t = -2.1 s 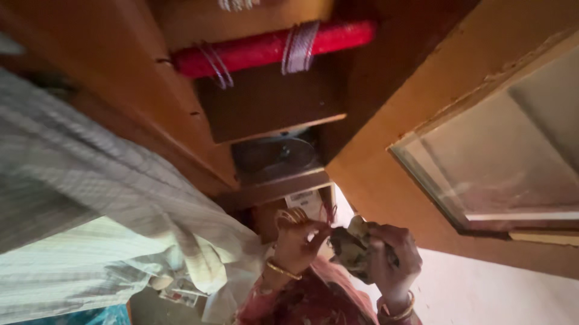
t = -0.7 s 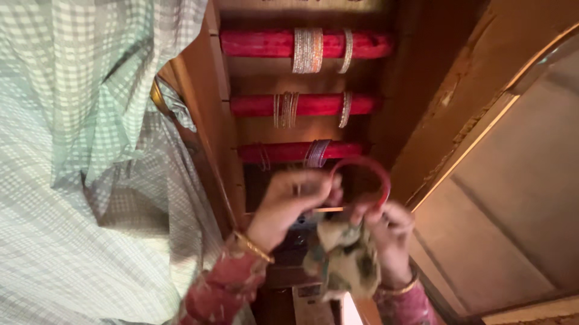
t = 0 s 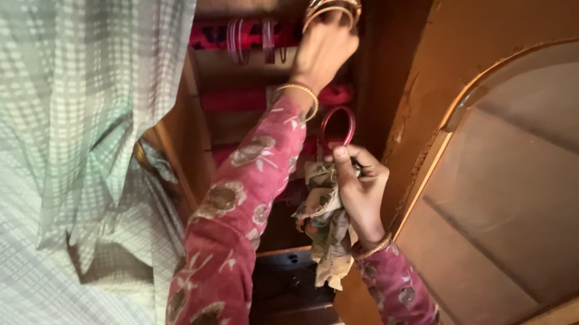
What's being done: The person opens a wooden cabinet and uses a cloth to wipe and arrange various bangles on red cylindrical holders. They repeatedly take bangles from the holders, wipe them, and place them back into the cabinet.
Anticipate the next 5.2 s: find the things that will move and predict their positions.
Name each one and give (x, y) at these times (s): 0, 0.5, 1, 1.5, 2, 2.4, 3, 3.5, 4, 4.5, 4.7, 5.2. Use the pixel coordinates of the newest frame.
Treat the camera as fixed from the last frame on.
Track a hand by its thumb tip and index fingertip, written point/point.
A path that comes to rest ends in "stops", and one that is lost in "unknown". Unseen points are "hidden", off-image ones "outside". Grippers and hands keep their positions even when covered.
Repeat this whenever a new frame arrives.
patterned cloth rag: (326, 221) (329, 180) (329, 175) (326, 156) (317, 161) (315, 156) (331, 168) (341, 204) (340, 289) (341, 301) (339, 305) (332, 303)
red bangles: (337, 129) (353, 76) (364, 80) (371, 56) (339, 50) (318, 44) (319, 48) (319, 48) hidden hidden hidden hidden
bunch of ornate gold bangles: (332, 11) (294, 10) (276, 19) (271, 36) (274, 29) (279, 24) (287, 17) (251, 75) (320, 235) (329, 244) (326, 247) (288, 241)
purple beaded bangle: hidden hidden (276, 8) (275, 20) (278, 14) (282, 10) hidden hidden (326, 232) (337, 241) (336, 243) (341, 234)
red and black floral bangle holder: (267, 34) (287, 39) (283, 38) (293, 47) (295, 44) (292, 40) (288, 36) (282, 42) hidden hidden hidden hidden
left hand: (330, 39)/(331, 40) (294, 48)/(299, 46) (286, 47)/(293, 23) (296, 57)/(299, 30) (292, 53)/(302, 26) (291, 53)/(301, 24) (295, 49)/(296, 52) (306, 85)/(307, 48) (290, 190)/(347, 204) (305, 200)/(360, 220) (303, 203)/(356, 223) (290, 210)/(302, 216)
right hand: (338, 148)/(331, 147) (345, 94)/(342, 93) (348, 93)/(346, 93) (359, 68)/(358, 66) (339, 71)/(334, 71) (317, 63)/(318, 63) (354, 74)/(353, 65) (370, 137)/(366, 123) (340, 242)/(338, 228) (339, 256)/(338, 248) (341, 258)/(339, 252) (346, 247)/(343, 243)

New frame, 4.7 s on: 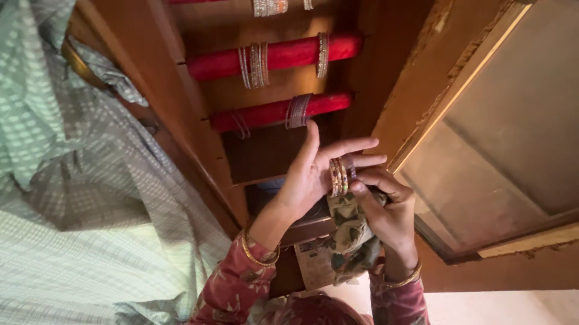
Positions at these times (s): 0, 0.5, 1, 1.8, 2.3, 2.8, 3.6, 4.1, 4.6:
patterned cloth rag: (353, 235) (342, 227) (333, 216) (343, 203) (342, 199) (341, 190) (336, 189) (332, 192) (336, 202)
bunch of ornate gold bangles: (338, 177) (291, 167) (310, 152) (335, 133) (336, 137) hidden hidden hidden (307, 183)
purple beaded bangle: (350, 170) (353, 155) (346, 154) (359, 141) (378, 128) (382, 103) (347, 96) (343, 100) (327, 113)
slim red velvet bangle holder: (281, 111) (281, 111) (281, 111) (299, 103) (310, 105) (311, 110) (299, 105) (298, 106) (287, 117)
left hand: (307, 124)/(376, 144) (290, 131)/(306, 137) (340, 112)/(335, 112) (332, 99)/(330, 102) (326, 103)/(333, 101) (328, 110)/(337, 114) (327, 100)/(324, 113) (328, 105)/(329, 111) (269, 162)/(311, 152)
right hand: (355, 184)/(353, 178) (358, 168)/(354, 164) (348, 165)/(345, 161) (359, 157)/(358, 152) (366, 144)/(367, 138) (368, 124)/(369, 118) (345, 114)/(346, 108) (344, 117)/(344, 111) (346, 155)/(347, 145)

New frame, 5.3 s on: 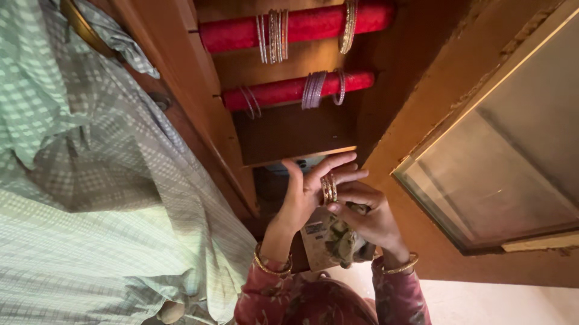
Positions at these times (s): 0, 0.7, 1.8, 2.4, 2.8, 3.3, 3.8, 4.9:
patterned cloth rag: (348, 241) (346, 245) (347, 241) (338, 234) (340, 224) (380, 220) (380, 239) (351, 163)
bunch of ornate gold bangles: (328, 189) (331, 190) (346, 178) (362, 171) (376, 156) (423, 165) (424, 185) (436, 121)
thin pale gold bangle: hidden hidden hidden (349, 162) (359, 143) (376, 158) (383, 175) (421, 74)
left hand: (281, 163)/(353, 157) (289, 168)/(349, 152) (345, 192)/(336, 157) (330, 166)/(323, 139) (333, 141)/(333, 112) (339, 168)/(337, 142) (332, 157)/(330, 143) unknown
right hand: (331, 208)/(329, 199) (330, 212)/(327, 205) (345, 199)/(342, 191) (361, 182)/(350, 174) (371, 159)/(360, 159) (396, 178)/(394, 178) (400, 193)/(400, 192) (403, 101)/(397, 103)

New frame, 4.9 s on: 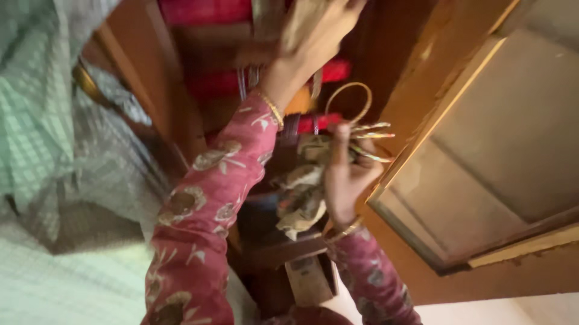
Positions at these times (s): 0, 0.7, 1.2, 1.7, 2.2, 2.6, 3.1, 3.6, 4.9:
patterned cloth rag: (306, 185) (313, 120) (313, 117) (312, 113) (301, 115) (304, 127) (302, 169) (309, 242) outside
bunch of ornate gold bangles: (371, 141) (372, 51) (372, 44) (381, 44) (378, 55) (361, 42) (342, 116) (318, 159) outside
thin pale gold bangle: (348, 104) (360, 20) (362, 13) (376, 17) (363, 8) (333, 16) (315, 2) (315, 2) hidden
thick red velvet bangle holder: (249, 7) outside outside (282, 5) (276, 8) (275, 7) outside (247, 9) hidden
right hand: (341, 127)/(337, 129) (344, 33)/(348, 33) (345, 22)/(350, 28) (352, 28)/(349, 34) (350, 37)/(347, 35) (331, 46)/(333, 40) (310, 124)/(310, 116) (296, 174)/(288, 172) outside

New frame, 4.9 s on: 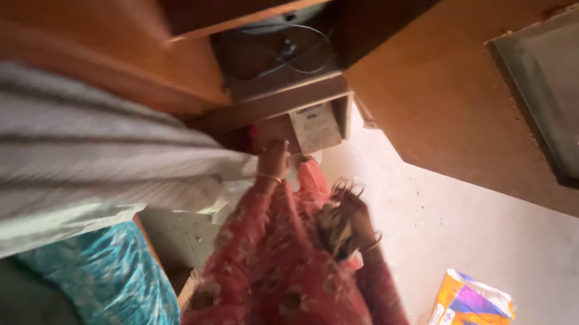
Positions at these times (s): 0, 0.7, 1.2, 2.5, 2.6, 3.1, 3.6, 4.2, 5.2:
patterned cloth rag: (335, 230) (325, 265) (320, 259) (314, 264) (317, 260) (327, 258) (342, 265) (361, 299) (383, 316)
bunch of ornate gold bangles: (346, 191) (336, 238) (332, 228) (337, 224) (340, 219) (355, 230) (376, 239) (404, 268) (427, 282)
bunch of thin pinkish bangles: hidden hidden hidden (291, 147) (293, 158) (337, 205) (359, 217) (385, 244) (404, 271)
left hand: (288, 154)/(286, 141) (290, 127)/(282, 114) (284, 123)/(279, 114) (291, 149)/(290, 146) (295, 162)/(294, 161) (331, 216)/(335, 207) (356, 233)/(359, 223) (382, 262)/(388, 257) (386, 275)/(414, 277)
right hand: (343, 198)/(335, 191) (333, 243)/(327, 247) (324, 234)/(319, 238) (325, 226)/(319, 225) (326, 224)/(320, 223) (336, 231)/(341, 223) (357, 241)/(359, 229) (377, 273)/(379, 259) (399, 293)/(395, 282)

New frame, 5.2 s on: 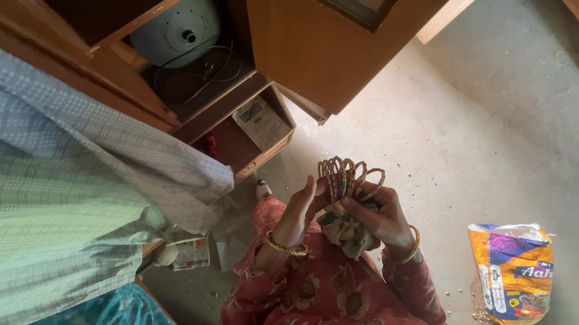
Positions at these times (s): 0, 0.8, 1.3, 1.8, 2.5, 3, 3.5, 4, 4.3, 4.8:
patterned cloth rag: (346, 229) (348, 224) (352, 231) (335, 230) (324, 222) (302, 178) (258, 123) (253, 101) (256, 86) (227, 51)
bunch of ornate gold bangles: (361, 179) (366, 175) (358, 181) (364, 181) (353, 169) (344, 119) (297, 38) (289, 17) outside outside
bunch of thin pinkish bangles: (333, 176) (320, 176) (318, 175) (324, 180) (314, 170) (320, 111) (274, 20) outside outside outside
left hand: (308, 176)/(345, 177) (313, 179)/(336, 173) (306, 177)/(330, 165) (308, 177)/(334, 164) (296, 175)/(324, 168) (231, 152)/(244, 143) (190, 72)/(200, 53) outside outside outside
right hand: (346, 201)/(339, 195) (356, 195)/(348, 188) (375, 192)/(359, 190) (344, 198)/(340, 190) (334, 189)/(330, 184) (336, 139)/(328, 128) (298, 49)/(283, 43) (286, 23)/(270, 13) (280, 5)/outside outside

